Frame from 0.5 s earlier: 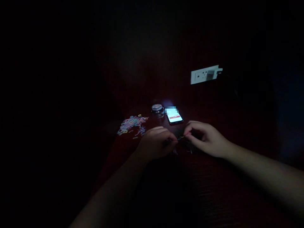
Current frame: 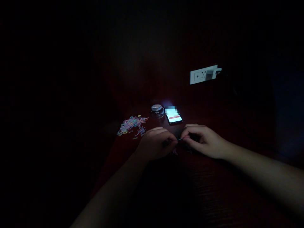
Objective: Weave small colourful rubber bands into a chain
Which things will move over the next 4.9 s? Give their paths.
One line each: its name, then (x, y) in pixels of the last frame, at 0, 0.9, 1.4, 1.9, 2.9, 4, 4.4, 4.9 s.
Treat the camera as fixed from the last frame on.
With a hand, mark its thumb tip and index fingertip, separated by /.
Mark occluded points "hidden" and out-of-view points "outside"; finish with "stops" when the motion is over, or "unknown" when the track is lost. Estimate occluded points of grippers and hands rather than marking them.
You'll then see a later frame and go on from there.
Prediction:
left hand: (176, 142)/(175, 142) (176, 143)/(175, 143) (172, 145)/(172, 145) (175, 144)/(174, 143) (146, 142)/(147, 143) (146, 151)/(149, 150) (145, 147)/(141, 141) (146, 144)/(139, 138)
right hand: (185, 141)/(184, 142) (186, 142)/(186, 143) (188, 142)/(189, 142) (183, 142)/(181, 142) (191, 131)/(193, 133) stops

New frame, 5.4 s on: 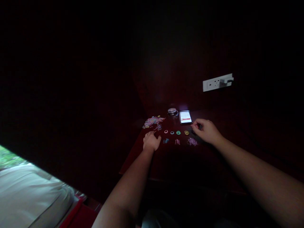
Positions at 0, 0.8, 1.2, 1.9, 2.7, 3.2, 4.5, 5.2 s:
left hand: (160, 136)/(156, 133) (159, 135)/(161, 134) (176, 138)/(175, 137) (190, 144)/(186, 141) (192, 147)/(188, 142) (192, 146)/(192, 142) (189, 145)/(190, 146) (191, 146)/(190, 146)
right hand: (192, 126)/(195, 130) (192, 128)/(193, 131) (187, 144)/(185, 137) (193, 144)/(192, 144) (196, 144)/(194, 144) (196, 144)/(193, 145) (194, 146)/(191, 147) (193, 146)/(191, 148)

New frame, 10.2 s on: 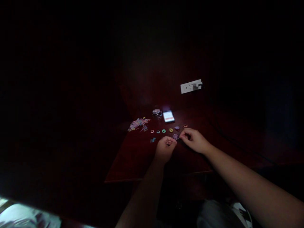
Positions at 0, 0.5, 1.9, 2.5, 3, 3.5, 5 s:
small pastel rubber band: (178, 139) (179, 139) (195, 132) hidden hidden hidden hidden
left hand: (176, 142)/(175, 143) (176, 142)/(175, 142) (177, 142)/(175, 142) (177, 142)/(175, 143) (176, 142)/(175, 143) (172, 144)/(171, 147) (140, 129)/(141, 131)
right hand: (181, 137)/(182, 140) (181, 137)/(182, 139) (195, 130)/(195, 131) (185, 131)/(189, 128) (194, 122)/(192, 126) unknown

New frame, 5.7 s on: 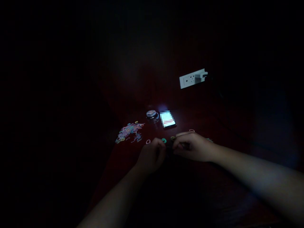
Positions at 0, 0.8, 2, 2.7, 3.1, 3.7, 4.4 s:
small light green rubber band: hidden (176, 145) (175, 145) (176, 147) stops
left hand: (165, 148)/(165, 149) (173, 147)/(172, 149) (173, 147)/(172, 148) (174, 149)/(173, 151) (175, 150)/(174, 151) (176, 152)/(174, 154) (175, 149)/(174, 151)
right hand: (175, 153)/(176, 152) (178, 146)/(180, 147) (177, 146)/(181, 148) (178, 150)/(178, 149) (176, 152)/(180, 153) (182, 155)/(185, 153) (178, 151)/(184, 152)

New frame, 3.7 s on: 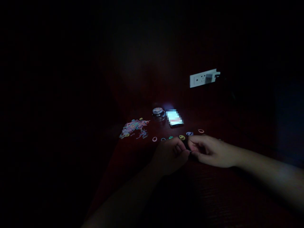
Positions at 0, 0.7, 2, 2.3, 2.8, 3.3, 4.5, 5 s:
small light green rubber band: (190, 151) (189, 150) (187, 145) (186, 144) (187, 144) (188, 145) (200, 131) (203, 131)
left hand: (187, 152)/(185, 154) (187, 150)/(184, 152) (185, 148)/(183, 149) (183, 148)/(182, 149) stops
right hand: (193, 155)/(197, 154) (191, 152)/(196, 153) (191, 146)/(192, 148) (191, 144)/(190, 146) (194, 146)/(197, 147) (191, 147)/(187, 142) (203, 129)/(206, 131) (203, 130)/(205, 131)

